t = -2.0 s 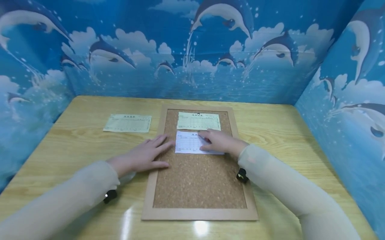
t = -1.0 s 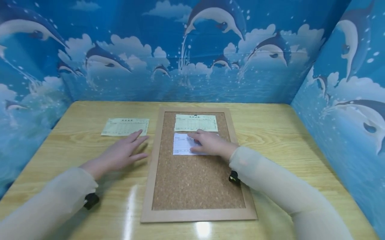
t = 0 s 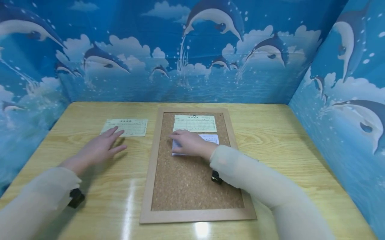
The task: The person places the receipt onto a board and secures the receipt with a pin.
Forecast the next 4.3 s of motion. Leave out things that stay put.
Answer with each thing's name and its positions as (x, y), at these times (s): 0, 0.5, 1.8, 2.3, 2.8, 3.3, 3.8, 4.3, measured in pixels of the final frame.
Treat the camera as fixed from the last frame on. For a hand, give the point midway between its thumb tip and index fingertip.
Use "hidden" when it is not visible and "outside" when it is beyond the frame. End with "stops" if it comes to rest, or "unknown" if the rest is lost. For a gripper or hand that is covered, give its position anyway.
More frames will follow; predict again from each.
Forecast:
pale green paper receipt: (125, 127) (125, 127) (125, 127) (125, 128) (124, 128) (119, 135) (119, 141) (125, 145)
left hand: (124, 138) (116, 134) (109, 125) (111, 126) (112, 129) (111, 137) (112, 144) (114, 148)
right hand: (168, 144) (155, 143) (136, 138) (134, 140) (134, 140) (133, 132) (138, 134) (141, 133)

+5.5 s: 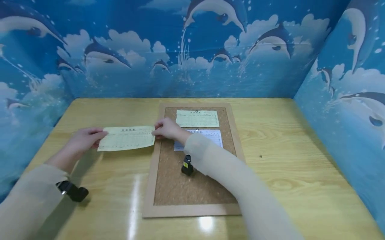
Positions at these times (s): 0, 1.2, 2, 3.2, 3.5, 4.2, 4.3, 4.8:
pale green paper receipt: (127, 138) (149, 144) (163, 146) (182, 152) (186, 154) (193, 158) (194, 158) (197, 159)
left hand: (105, 133) (125, 138) (140, 140) (158, 147) (161, 150) (167, 152) (168, 152) (170, 155)
right hand: (152, 134) (172, 137) (187, 141) (204, 145) (208, 147) (214, 151) (215, 151) (219, 153)

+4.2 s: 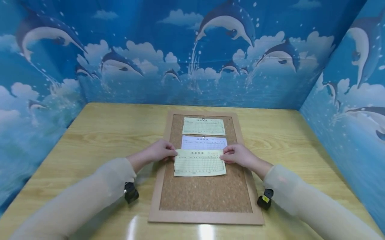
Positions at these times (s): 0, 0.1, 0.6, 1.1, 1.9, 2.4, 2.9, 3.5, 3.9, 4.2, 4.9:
pale green paper receipt: (200, 163) (201, 163) (204, 165) (205, 169) stops
left hand: (175, 156) (176, 157) (178, 159) (178, 163) (187, 180) (189, 188) unknown
right hand: (220, 158) (221, 158) (225, 159) (226, 162) (220, 169) (220, 184) (219, 184) (221, 178) (234, 165) (250, 156) (266, 160)

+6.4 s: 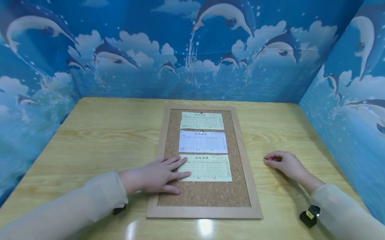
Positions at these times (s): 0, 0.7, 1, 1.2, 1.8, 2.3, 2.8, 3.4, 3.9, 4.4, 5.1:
small metal thumbtack: (264, 160) (260, 155) (258, 153) (256, 152) (249, 149) (239, 147) (233, 147) (228, 148) (223, 149) (218, 150) (212, 152)
right hand: (265, 161) (260, 155) (258, 154) (256, 152) (249, 149) (239, 149) (233, 149) (227, 149) (222, 150) (216, 151) (211, 153)

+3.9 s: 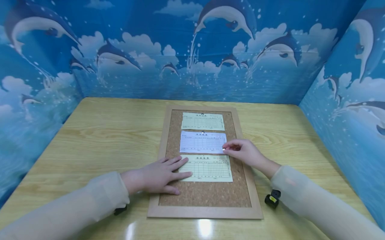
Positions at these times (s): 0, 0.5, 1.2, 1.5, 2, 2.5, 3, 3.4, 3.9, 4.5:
small metal thumbtack: (224, 149) (218, 151) (213, 152) (212, 152) (209, 152) (204, 153) stops
right hand: (223, 151) (217, 151) (212, 153) (211, 153) (207, 153) (203, 155) stops

